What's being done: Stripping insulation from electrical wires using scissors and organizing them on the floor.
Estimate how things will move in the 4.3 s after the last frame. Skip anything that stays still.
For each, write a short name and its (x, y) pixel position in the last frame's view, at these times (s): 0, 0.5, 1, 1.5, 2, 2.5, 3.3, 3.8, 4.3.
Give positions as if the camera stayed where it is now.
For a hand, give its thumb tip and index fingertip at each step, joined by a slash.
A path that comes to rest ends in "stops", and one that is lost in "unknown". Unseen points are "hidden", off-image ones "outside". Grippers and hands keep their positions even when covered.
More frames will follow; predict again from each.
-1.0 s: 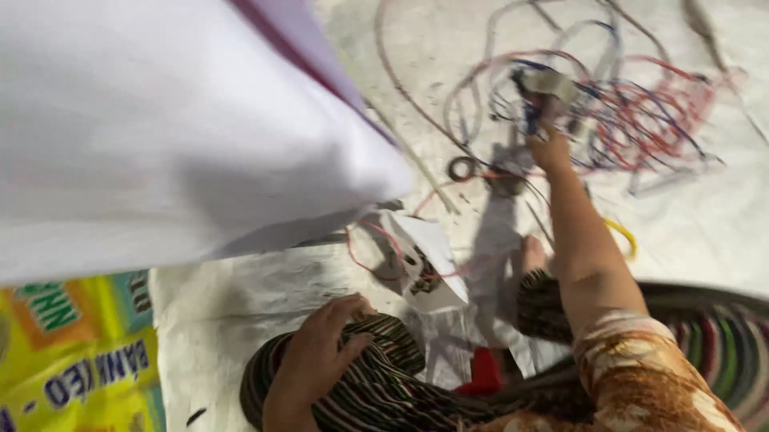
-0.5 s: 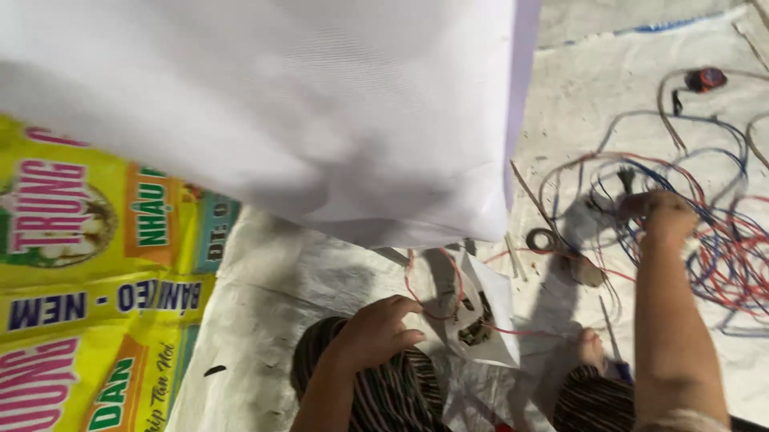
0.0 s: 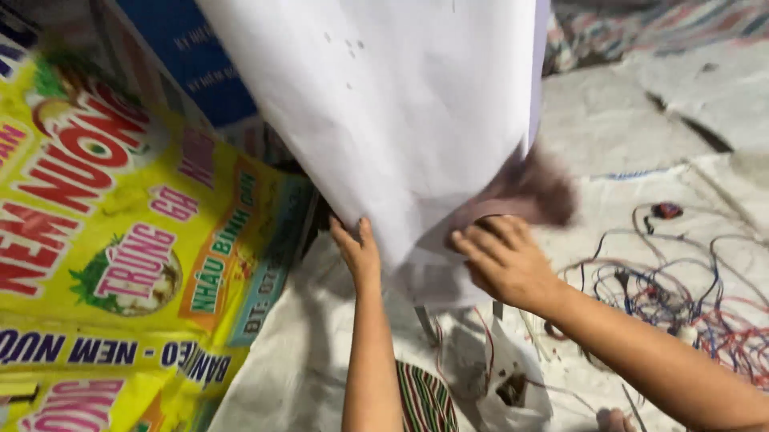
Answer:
grey-beige cleaning rag: (519, 202) (415, 86) (345, 129) (332, 187) (450, 125) (492, 199) (519, 214) (531, 220) (524, 189)
left hand: (367, 219)/(335, 216) (380, 235)/(376, 227) (390, 230)/(380, 221) (383, 231)/(375, 223) (383, 226)/(384, 220) (371, 222)/(383, 223) (393, 220)/(397, 221) (418, 217)/(399, 212) (404, 232)/(398, 222)
right hand: (469, 258)/(456, 240) (443, 63)/(408, 59) (367, 151)/(329, 113) (321, 179)/(288, 147) (457, 114)/(452, 121) (494, 176)/(486, 166) unknown

